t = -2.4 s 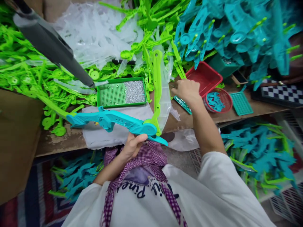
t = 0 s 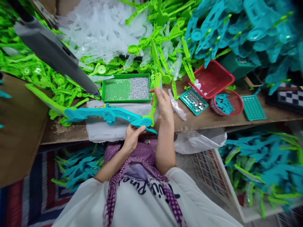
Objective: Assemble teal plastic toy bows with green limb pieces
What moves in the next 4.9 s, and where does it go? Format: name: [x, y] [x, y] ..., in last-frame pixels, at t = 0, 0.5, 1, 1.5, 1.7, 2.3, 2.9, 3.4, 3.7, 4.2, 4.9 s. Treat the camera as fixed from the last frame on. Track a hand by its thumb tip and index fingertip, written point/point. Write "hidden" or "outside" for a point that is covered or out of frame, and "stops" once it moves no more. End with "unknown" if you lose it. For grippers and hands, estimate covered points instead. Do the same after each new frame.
teal toy bow with green limbs: [110, 114] [110, 107] [116, 110] [119, 113] [120, 118] [118, 121] [116, 122] [110, 123] [116, 124] [118, 122] [115, 123]
left hand: [146, 126]/[141, 123] [145, 122]/[139, 120] [140, 122]/[139, 118] [113, 116]/[113, 107] [113, 119]/[115, 114] [112, 129]/[113, 127] [110, 133]/[111, 127] [104, 114]/[103, 108] [111, 132]/[112, 120] [113, 130]/[112, 119] [115, 131]/[114, 118]
right hand: [159, 88]/[152, 91] [181, 112]/[167, 107] [206, 110]/[184, 111] [201, 116]/[190, 117] [200, 123]/[194, 124] [174, 120]/[175, 119] [140, 124]/[139, 123] [166, 115]/[164, 113] [181, 113]/[179, 114] [212, 112]/[209, 111] [120, 80]/[117, 81]

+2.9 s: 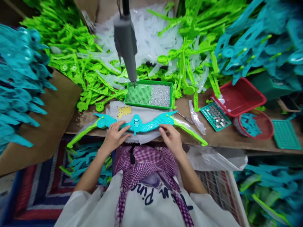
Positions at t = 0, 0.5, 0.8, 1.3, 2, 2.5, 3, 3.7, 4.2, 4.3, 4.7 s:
black-handled mallet: hidden hidden hidden hidden hidden [149, 63] [151, 47] [196, 65] [199, 119] [199, 127] [200, 138]
curved translucent plastic strip: hidden hidden hidden hidden hidden hidden [158, 81] [158, 79] [150, 100] [104, 126] [97, 85]
left hand: [127, 132]/[128, 127] [127, 113]/[127, 107] [128, 131]/[131, 120] [130, 130]/[130, 118] [130, 131]/[132, 118] [130, 131]/[132, 118] [130, 132]/[133, 118] [157, 96]/[155, 86] [137, 116]/[140, 103] [107, 126]/[106, 115] [110, 114]/[104, 102]
right hand: [160, 129]/[157, 127] [188, 124]/[185, 122] [202, 125]/[198, 126] [237, 130]/[233, 128] [148, 84]/[143, 84] [156, 67]/[156, 67] [144, 53]/[152, 51] [184, 90]/[185, 86] [192, 130]/[191, 131] [194, 134]/[190, 134] [194, 142]/[191, 139]

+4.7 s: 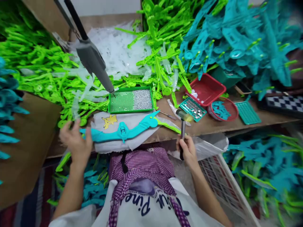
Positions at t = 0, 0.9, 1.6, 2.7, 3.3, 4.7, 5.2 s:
teal toy bow with green limbs: [123, 131] [121, 129] [122, 128] [129, 129] [125, 131] [123, 131] [127, 124]
black-handled mallet: [183, 131] [172, 136] [182, 139] [107, 140] [103, 140] [132, 83] [135, 84]
left hand: [95, 127]/[86, 117] [143, 130]/[147, 120] [143, 130]/[146, 121] [64, 157]/[67, 160] [66, 157]/[68, 160] [44, 173]/[40, 175] unknown
right hand: [178, 136]/[176, 134] [170, 141]/[172, 149] [183, 145]/[184, 154] [106, 147]/[112, 146] [99, 147]/[108, 145] [125, 84]/[133, 85] [167, 105]/[164, 105]

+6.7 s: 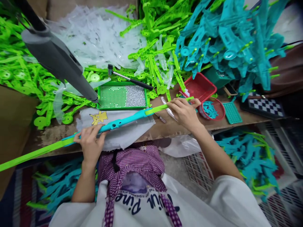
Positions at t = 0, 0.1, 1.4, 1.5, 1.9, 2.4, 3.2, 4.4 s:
teal toy bow with green limbs: [115, 125] [115, 125] [116, 98] [117, 98] [114, 97] [113, 100] [118, 96] [111, 91]
left hand: [106, 129]/[105, 125] [107, 129]/[105, 125] [104, 95]/[99, 101] [102, 96]/[97, 102] [65, 115]/[62, 106] [84, 116]/[77, 107] [118, 98]/[118, 93] [118, 91]/[116, 86]
right hand: [169, 108]/[164, 105] [168, 108]/[163, 105] [153, 100]/[152, 95] [153, 100]/[152, 95] [153, 94]/[152, 89] [151, 96]/[149, 92] [131, 95]/[127, 91] [165, 104]/[168, 95]

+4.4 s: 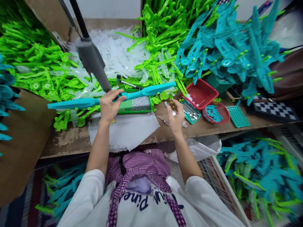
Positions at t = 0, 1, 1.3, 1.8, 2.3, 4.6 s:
teal toy bow with green limbs: [121, 96] [124, 108] [125, 112] [127, 122] [123, 144] [61, 220]
left hand: [126, 96]/[125, 92] [127, 113]/[127, 107] [128, 122]/[121, 118] [130, 127]/[129, 126] [129, 148]/[126, 139] [78, 201]/[76, 199]
right hand: [169, 107]/[171, 99] [175, 101]/[172, 98] [171, 107]/[168, 109] [170, 125]/[172, 120] [207, 120]/[195, 115] [94, 180]/[94, 178]

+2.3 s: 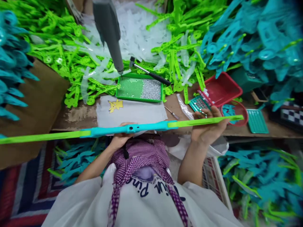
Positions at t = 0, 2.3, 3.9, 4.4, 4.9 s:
teal toy bow with green limbs: [130, 129] [70, 182] hidden hidden hidden
left hand: [135, 133]/[133, 125] [84, 171]/[82, 169] outside unknown
right hand: [228, 117]/[214, 109] [98, 156]/[98, 155] [135, 138]/[133, 138] [120, 136]/[116, 135] [83, 121]/[78, 121]

